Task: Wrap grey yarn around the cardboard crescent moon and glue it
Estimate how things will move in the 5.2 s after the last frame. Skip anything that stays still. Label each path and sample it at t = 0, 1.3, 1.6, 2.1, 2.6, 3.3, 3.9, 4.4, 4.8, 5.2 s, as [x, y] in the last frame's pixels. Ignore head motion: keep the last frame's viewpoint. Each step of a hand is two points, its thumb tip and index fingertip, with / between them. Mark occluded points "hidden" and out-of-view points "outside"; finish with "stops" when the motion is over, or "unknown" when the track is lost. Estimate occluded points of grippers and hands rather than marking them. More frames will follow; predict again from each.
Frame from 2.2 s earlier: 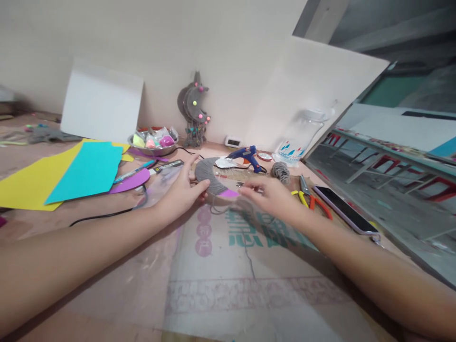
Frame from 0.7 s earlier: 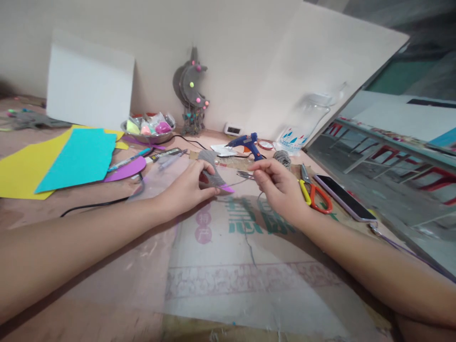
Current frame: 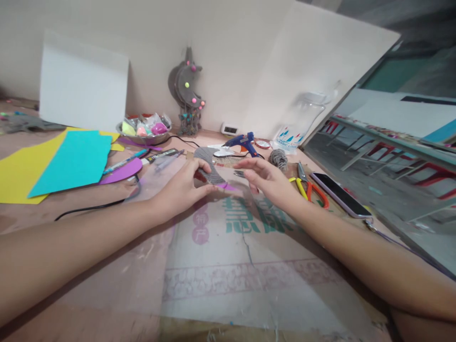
left hand: [217, 185]/[210, 175] [217, 184]/[210, 175] [216, 184]/[210, 175] [214, 182]/[208, 171] [213, 186]/[208, 175] [219, 189]/[211, 177] [207, 168]/[208, 181] [206, 164]/[205, 181] [205, 169]/[207, 185] [202, 171]/[210, 180]
right hand: [243, 172]/[239, 165] [239, 178]/[242, 180] [240, 176]/[242, 178] [235, 183]/[239, 184] [235, 183]/[237, 184] [236, 180]/[237, 182] [236, 180]/[237, 182] [239, 178]/[232, 174] [252, 159]/[247, 160] [232, 159]/[236, 163]

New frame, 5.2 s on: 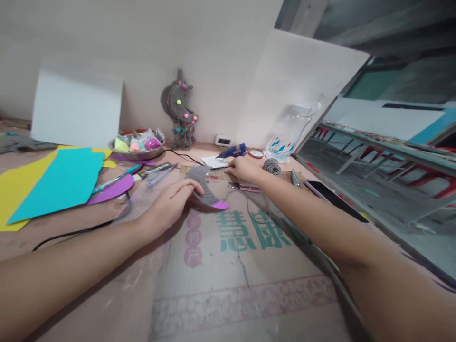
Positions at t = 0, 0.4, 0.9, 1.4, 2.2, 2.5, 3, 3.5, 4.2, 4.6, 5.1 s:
grey yarn-wrapped crescent moon with purple tip: [202, 186] [202, 187] [202, 187] [208, 203] stops
left hand: [193, 186]/[202, 195] [192, 188]/[202, 196] [194, 188]/[204, 195] [207, 190]/[198, 199] [216, 166]/[217, 166] [218, 167]/[219, 168] [219, 167]/[219, 168] [214, 170]/[215, 173] [221, 174]/[225, 172] [217, 161]/[215, 167] [200, 116]/[200, 123]
right hand: [225, 171]/[230, 174] [222, 165]/[223, 168] [223, 159]/[224, 164] [226, 160]/[225, 165] [229, 169]/[221, 162] [224, 168]/[219, 165] [224, 164]/[222, 167] [229, 154]/[229, 160] [225, 150]/[226, 156] [227, 164]/[222, 154] [224, 174]/[219, 162]

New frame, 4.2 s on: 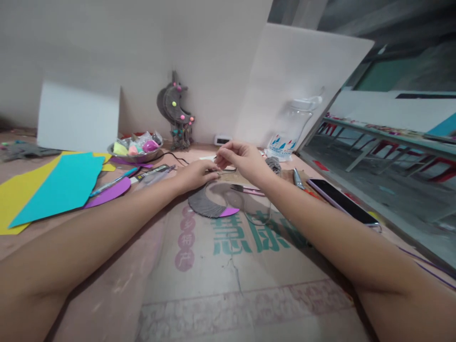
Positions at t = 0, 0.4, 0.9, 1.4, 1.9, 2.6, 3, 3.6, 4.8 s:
left hand: [217, 174]/[222, 173] [213, 162]/[211, 168] [192, 117]/[194, 124] [217, 144]/[221, 134] [218, 151]/[222, 124] [209, 158]/[208, 163] [223, 155]/[226, 159] [221, 150]/[214, 156] [222, 147]/[213, 156]
right hand: [218, 150]/[219, 156] [224, 164]/[219, 155] [221, 174]/[216, 163] [225, 155]/[221, 146] [217, 156]/[211, 148] [247, 118]/[242, 125] [220, 152]/[213, 153] [227, 147]/[216, 136] [233, 134]/[221, 127]

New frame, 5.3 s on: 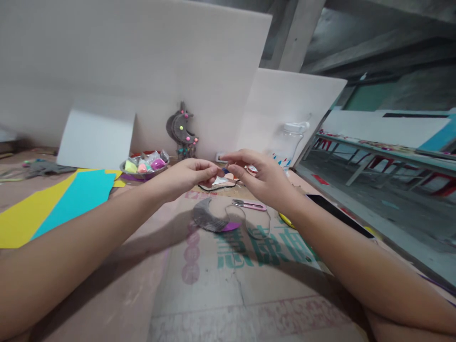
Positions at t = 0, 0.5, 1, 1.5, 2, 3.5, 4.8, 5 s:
left hand: [224, 168]/[223, 177] [224, 175]/[225, 161] [230, 175]/[234, 178] [221, 176]/[225, 177] [222, 178]/[226, 179] [229, 173]/[232, 178] [229, 172]/[230, 179] [229, 175]/[236, 177]
right hand: [230, 166]/[220, 160] [225, 175]/[216, 169] [230, 167]/[231, 174] [238, 166]/[234, 165] [233, 168]/[233, 177] [236, 174]/[224, 168] [230, 170]/[217, 164] [230, 173]/[220, 174]

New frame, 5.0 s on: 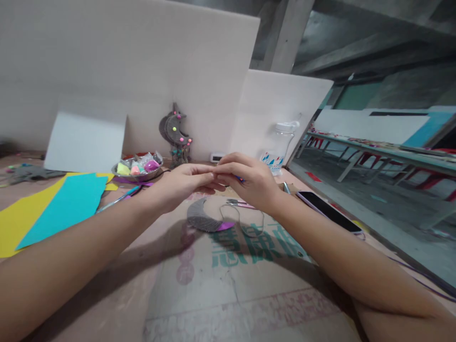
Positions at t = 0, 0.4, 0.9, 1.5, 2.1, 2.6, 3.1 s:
grey yarn-wrapped crescent moon with purple tip: [199, 220] [199, 220] [199, 220] [202, 223] [187, 190] [207, 197] [204, 203]
left hand: [221, 175]/[228, 176] [221, 176]/[224, 173] [211, 197]/[196, 205] [207, 212]/[212, 189] [197, 176]/[196, 158] [206, 192]/[203, 189] [209, 194]/[206, 201]
right hand: [221, 173]/[212, 174] [271, 157]/[270, 163] [334, 123]/[324, 118] [223, 208]/[217, 200] [216, 207]/[214, 206] [219, 205]/[221, 205] [219, 212]/[212, 211]

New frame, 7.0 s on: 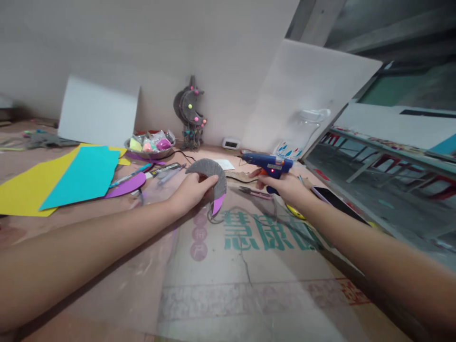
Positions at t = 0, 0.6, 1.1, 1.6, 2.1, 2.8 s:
blue hot glue gun: [269, 163] [261, 198] [258, 204] stops
right hand: [258, 176]/[253, 175] [251, 205]/[252, 209] [245, 211]/[250, 207] [244, 212]/[249, 208] [245, 211]/[249, 207] [246, 207]/[250, 203]

